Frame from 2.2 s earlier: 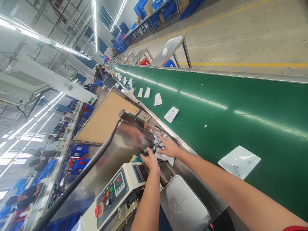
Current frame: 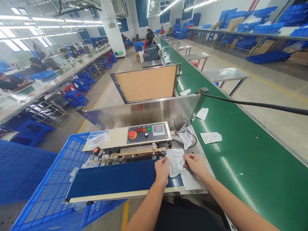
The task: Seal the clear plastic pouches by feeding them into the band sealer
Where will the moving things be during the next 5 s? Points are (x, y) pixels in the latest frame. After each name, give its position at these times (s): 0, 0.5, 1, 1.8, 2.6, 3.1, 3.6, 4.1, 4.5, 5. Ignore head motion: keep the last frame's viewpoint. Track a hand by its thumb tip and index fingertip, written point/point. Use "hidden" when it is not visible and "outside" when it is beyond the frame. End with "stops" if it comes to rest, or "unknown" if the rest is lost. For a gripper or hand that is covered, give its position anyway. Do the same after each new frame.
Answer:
clear plastic pouch: (176, 162) (156, 165) (134, 165) (134, 165) hidden hidden hidden hidden hidden hidden
clear plastic pouch: (187, 138) (187, 138) (187, 138) (187, 138) (186, 137) (190, 161) (180, 159) (89, 166) stops
clear plastic pouch: (211, 137) (211, 137) (214, 138) (181, 154) (98, 161) (98, 161) (98, 161) (98, 161) hidden hidden
clear plastic pouch: hidden hidden hidden hidden hidden (187, 137) (187, 137) (187, 137) (188, 138) (187, 162)
left hand: (170, 155)/(172, 161) (148, 161)/(147, 161) (153, 165)/(152, 166) (169, 155)/(171, 162) (154, 166)/(157, 167) (183, 162)/(187, 168) unknown
right hand: (182, 156)/(184, 160) (185, 146)/(185, 149) (218, 139)/(218, 141) (183, 154)/(187, 156) (192, 133)/(192, 134) (193, 162)/(190, 160) (183, 155)/(185, 162) (187, 140)/(187, 143) (193, 131)/(194, 133) (190, 155)/(191, 164)

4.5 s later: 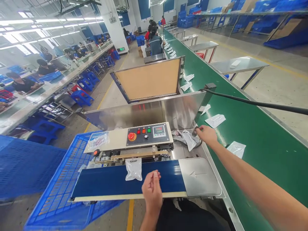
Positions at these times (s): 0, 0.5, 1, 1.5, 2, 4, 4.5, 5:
clear plastic pouch: (191, 139) (188, 170) (182, 168) (162, 167) (136, 164) hidden hidden hidden
clear plastic pouch: (236, 150) (236, 150) (236, 150) (236, 150) hidden (135, 168) stops
clear plastic pouch: (215, 121) (215, 121) (215, 121) (215, 121) (215, 121) (241, 163) hidden hidden
left hand: (156, 173)/(157, 171) (183, 167)/(188, 169) (176, 160)/(178, 167) (155, 160)/(156, 161) (141, 169)/(142, 168) (157, 184)/(157, 182) (176, 174)/(180, 177) (188, 176)/(189, 170)
right hand: (198, 131)/(198, 133) (192, 161)/(194, 170) (189, 161)/(192, 169) (174, 154)/(177, 161) unknown

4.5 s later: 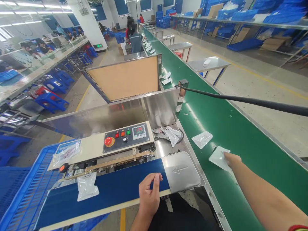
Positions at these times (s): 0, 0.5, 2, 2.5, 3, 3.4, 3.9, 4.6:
clear plastic pouch: (202, 139) (202, 139) hidden (181, 168) (163, 171) (147, 171) (120, 176) (120, 176)
clear plastic pouch: (173, 135) (173, 135) (173, 135) (173, 135) (173, 135) (173, 135) (171, 137) (165, 167)
left hand: (157, 176)/(162, 178) (169, 176)/(170, 169) (116, 181)/(118, 178) (170, 167)/(171, 160) (158, 161)/(161, 168) (142, 162)/(145, 164) (116, 180)/(121, 175) (159, 166)/(165, 167)

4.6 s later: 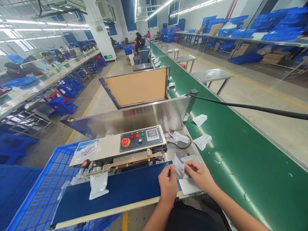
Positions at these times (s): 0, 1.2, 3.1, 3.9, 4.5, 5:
clear plastic pouch: (179, 167) (132, 174) hidden hidden hidden hidden
clear plastic pouch: (202, 142) (209, 147) (125, 174) (125, 174) (125, 174) hidden
clear plastic pouch: (200, 119) (200, 119) (217, 142) (183, 165) (164, 167) (139, 173)
left hand: (173, 165)/(177, 168) (140, 176)/(141, 175) (127, 186)/(127, 189) (176, 164)/(179, 166) (157, 163)/(158, 164) (139, 180)/(142, 177)
right hand: (183, 165)/(183, 166) (211, 143)/(212, 148) (219, 137)/(219, 141) (186, 167)/(184, 167) (168, 158)/(171, 163) (186, 140)/(188, 142)

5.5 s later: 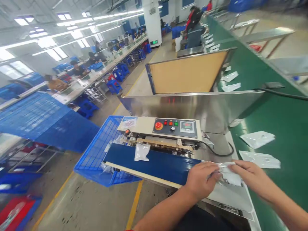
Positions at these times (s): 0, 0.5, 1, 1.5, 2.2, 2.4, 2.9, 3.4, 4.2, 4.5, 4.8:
clear plastic pouch: (229, 175) (212, 166) (187, 157) (138, 143) (138, 143) (138, 143) (138, 143) hidden hidden hidden hidden
clear plastic pouch: (260, 160) (260, 160) (260, 160) (268, 171) (228, 166) (214, 161) (184, 154) (131, 142) stops
clear plastic pouch: (257, 139) (257, 139) (257, 139) (257, 139) (257, 139) (257, 139) (257, 139) (235, 150) (208, 164) (195, 161) (176, 158)
left hand: (220, 174)/(220, 167) (199, 158)/(200, 166) (175, 151)/(175, 154) (165, 157)/(165, 157) (204, 161)/(203, 171) (196, 154)/(196, 162) (167, 150)/(167, 151) (166, 156)/(166, 154) (197, 157)/(196, 166) (188, 153)/(186, 162) (168, 153)/(167, 153)

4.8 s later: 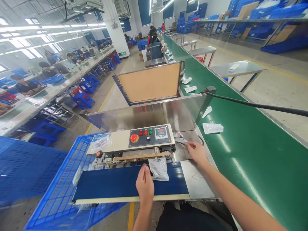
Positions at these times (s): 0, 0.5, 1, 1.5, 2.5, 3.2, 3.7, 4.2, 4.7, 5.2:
clear plastic pouch: (180, 137) (182, 137) (188, 169) (183, 167) (135, 171) (135, 171) (135, 171) hidden hidden hidden
clear plastic pouch: hidden hidden (182, 139) (182, 139) (189, 140) (187, 171) (167, 166) (142, 167) stops
clear plastic pouch: (213, 128) (213, 128) (213, 128) (213, 128) (213, 128) (213, 128) (213, 128) (238, 176) (224, 174) (197, 186)
left hand: (149, 167)/(149, 166) (165, 172)/(168, 171) (182, 165)/(186, 170) (177, 159)/(178, 164) (164, 174)/(166, 170) (179, 165)/(181, 167) (160, 162)/(160, 162) (143, 169)/(144, 167) (193, 165)/(194, 162) (182, 164)/(184, 172)
right hand: (184, 145)/(185, 146) (187, 133)/(186, 135) (195, 159)/(192, 164) (189, 159)/(191, 165) (192, 138)/(194, 141) (192, 162)/(194, 170) (175, 153)/(178, 159) (247, 168)/(249, 172) (198, 169)/(197, 167) (193, 165)/(195, 173)

